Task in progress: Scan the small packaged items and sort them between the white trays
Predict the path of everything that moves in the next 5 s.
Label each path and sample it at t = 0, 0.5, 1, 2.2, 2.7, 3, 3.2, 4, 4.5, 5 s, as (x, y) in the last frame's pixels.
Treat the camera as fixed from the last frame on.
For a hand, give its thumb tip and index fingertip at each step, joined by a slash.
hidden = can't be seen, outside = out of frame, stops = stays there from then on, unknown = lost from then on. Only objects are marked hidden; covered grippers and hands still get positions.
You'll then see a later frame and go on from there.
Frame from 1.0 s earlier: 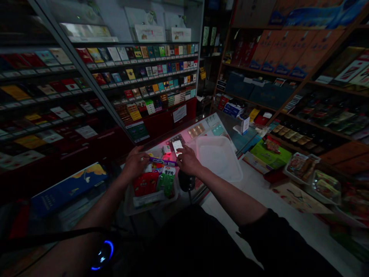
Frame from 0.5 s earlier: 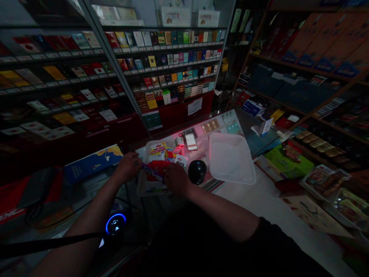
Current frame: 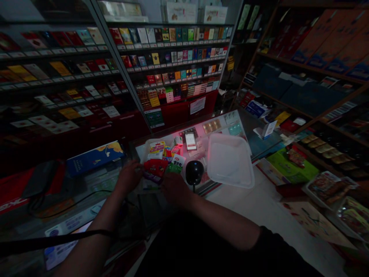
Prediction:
small red and blue candy pack: hidden (171, 151) (171, 151) (166, 153) (162, 150) (159, 149) (159, 150) (177, 148) (194, 153) (196, 155)
left hand: (143, 169)/(143, 168) (163, 186)/(162, 184) (173, 187)/(172, 187) (152, 149)/(156, 148) (157, 151)/(157, 153) (156, 150)/(158, 150) (155, 149)/(158, 145) (169, 149)/(170, 151) (185, 153)/(187, 155) (189, 154)/(190, 155)

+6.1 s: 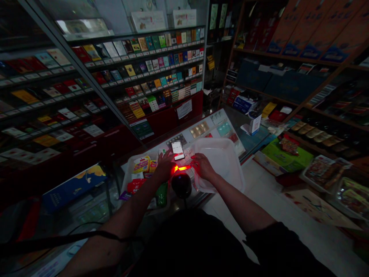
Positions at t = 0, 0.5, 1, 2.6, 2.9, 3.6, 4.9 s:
small red and blue candy pack: (183, 168) (188, 165) (206, 169) (210, 164) stops
small white and green box: hidden hidden (164, 152) (160, 155) (155, 154) (162, 147) (180, 152)
left hand: (174, 168)/(177, 170) (180, 165)/(183, 166) (199, 167)/(200, 170) (156, 168)/(160, 159) unknown
right hand: (192, 164)/(190, 165) (199, 162)/(196, 163) (215, 163)/(211, 164) (166, 164)/(165, 157) (158, 166)/(155, 157) (171, 160)/(164, 148) (187, 166)/(183, 151)

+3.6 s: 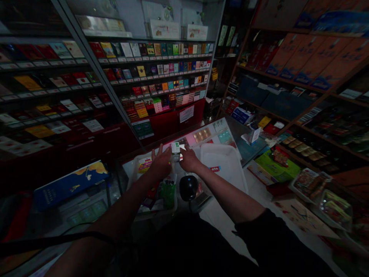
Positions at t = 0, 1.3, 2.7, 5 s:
small white and green box: (175, 148) (192, 154) (214, 147) (211, 150)
left hand: (167, 165)/(173, 147) (181, 168)/(188, 152) (205, 157)/(211, 147) (155, 195)/(159, 188)
right hand: (182, 162)/(175, 150) (198, 168)/(193, 153) (218, 158)/(213, 148) (168, 178)/(170, 171)

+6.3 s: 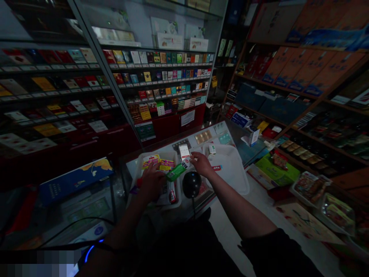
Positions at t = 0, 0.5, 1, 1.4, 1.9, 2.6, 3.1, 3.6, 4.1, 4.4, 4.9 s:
green and white snack pouch: (178, 171) (190, 164) (194, 166) (195, 166) (210, 164) (219, 183) stops
left hand: (164, 177)/(165, 178) (177, 165)/(179, 166) (182, 165)/(184, 167) (183, 166)/(185, 166) (196, 163)/(197, 164) (212, 170)/(214, 170) (193, 170)/(195, 168) (147, 175)/(148, 172) (130, 192)/(131, 187) (131, 192)/(132, 189) (132, 195)/(134, 191)
right hand: (190, 160)/(190, 162) (206, 159)/(204, 160) (210, 161)/(208, 162) (212, 161)/(210, 162) (224, 162)/(223, 163) (240, 175)/(239, 172) (223, 168)/(222, 166) (192, 170)/(189, 168) (154, 203)/(160, 194) (153, 202)/(158, 194) (162, 196)/(161, 193)

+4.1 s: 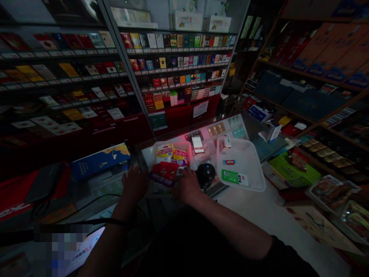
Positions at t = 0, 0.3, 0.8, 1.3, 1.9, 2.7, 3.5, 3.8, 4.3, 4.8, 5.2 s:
long purple candy packet: (161, 180) (160, 179) (161, 178) (168, 170) (186, 159) (198, 157) (203, 156) (212, 156) (233, 162) (232, 175) (232, 175)
left hand: (147, 176)/(147, 172) (148, 176)/(148, 173) (149, 178)/(150, 175) (150, 173)/(155, 172) (168, 159)/(170, 160) (183, 156)/(183, 158) (187, 154)/(188, 157) (197, 154)/(198, 156) (217, 160)/(217, 163) (225, 165)/(226, 166) (210, 164)/(211, 164)
right hand: (170, 188)/(175, 181) (168, 187)/(173, 180) (177, 183)/(176, 180) (185, 169)/(183, 172) (199, 157)/(197, 159) (210, 156)/(208, 155) (214, 157)/(212, 157) (223, 157)/(221, 157) (242, 162)/(239, 161) (247, 165)/(245, 164) (230, 158)/(228, 157)

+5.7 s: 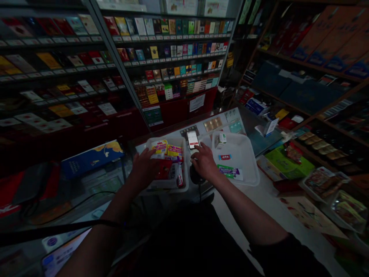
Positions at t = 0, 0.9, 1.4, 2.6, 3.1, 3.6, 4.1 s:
long white candy pack: (163, 184) (161, 185) (165, 175) (194, 154) (199, 153) (201, 154) (216, 154)
left hand: (157, 166)/(160, 165) (144, 186)/(150, 182) (148, 179)/(153, 175) (182, 152)/(183, 155) (189, 150)/(190, 152) (191, 151)/(193, 152) (206, 150)/(206, 152)
right hand: (192, 160)/(190, 159) (176, 183)/(173, 181) (180, 173)/(177, 172) (209, 151)/(206, 150) (214, 149)/(212, 150) (216, 149)/(215, 150) (230, 150)/(228, 152)

